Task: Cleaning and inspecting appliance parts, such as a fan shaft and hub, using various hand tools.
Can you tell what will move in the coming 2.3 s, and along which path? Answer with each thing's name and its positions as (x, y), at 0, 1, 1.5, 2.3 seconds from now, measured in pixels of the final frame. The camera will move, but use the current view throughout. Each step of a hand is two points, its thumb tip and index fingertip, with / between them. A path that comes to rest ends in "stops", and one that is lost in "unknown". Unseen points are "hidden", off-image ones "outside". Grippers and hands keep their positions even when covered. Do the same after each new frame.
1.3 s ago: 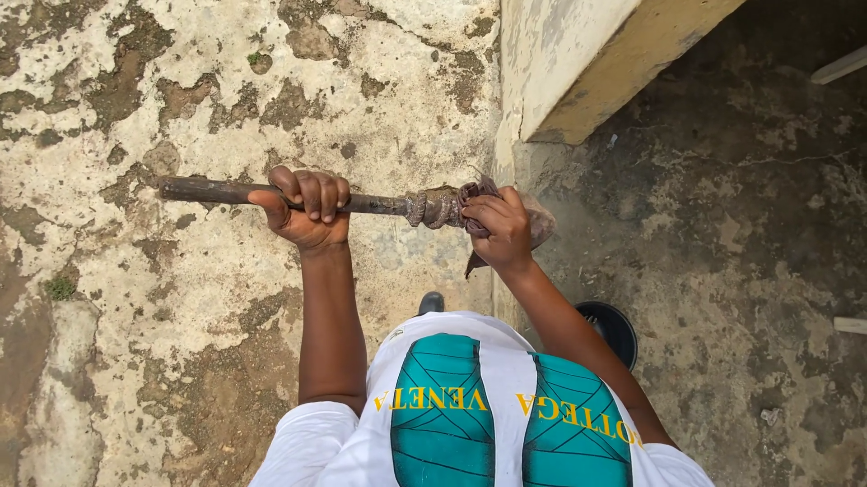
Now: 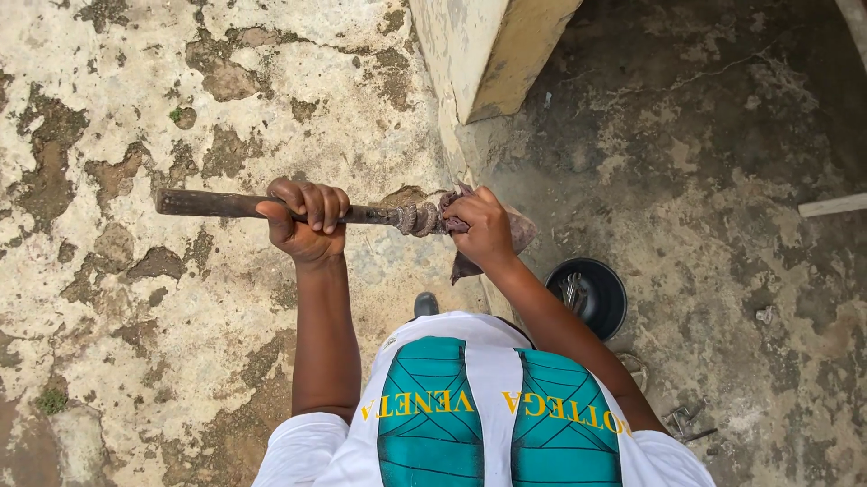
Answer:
dark metal shaft with spiral end: (339, 214) (373, 207) (359, 215) (337, 226)
purple cleaning rag: (484, 230) (504, 251) (496, 247) (488, 228)
left hand: (256, 207)/(298, 213) (311, 189)/(344, 202) (298, 206)/(332, 214) (258, 220)/(299, 227)
right hand: (457, 221)/(448, 216) (487, 237)/(481, 227) (478, 236)/(471, 229) (478, 216)/(472, 210)

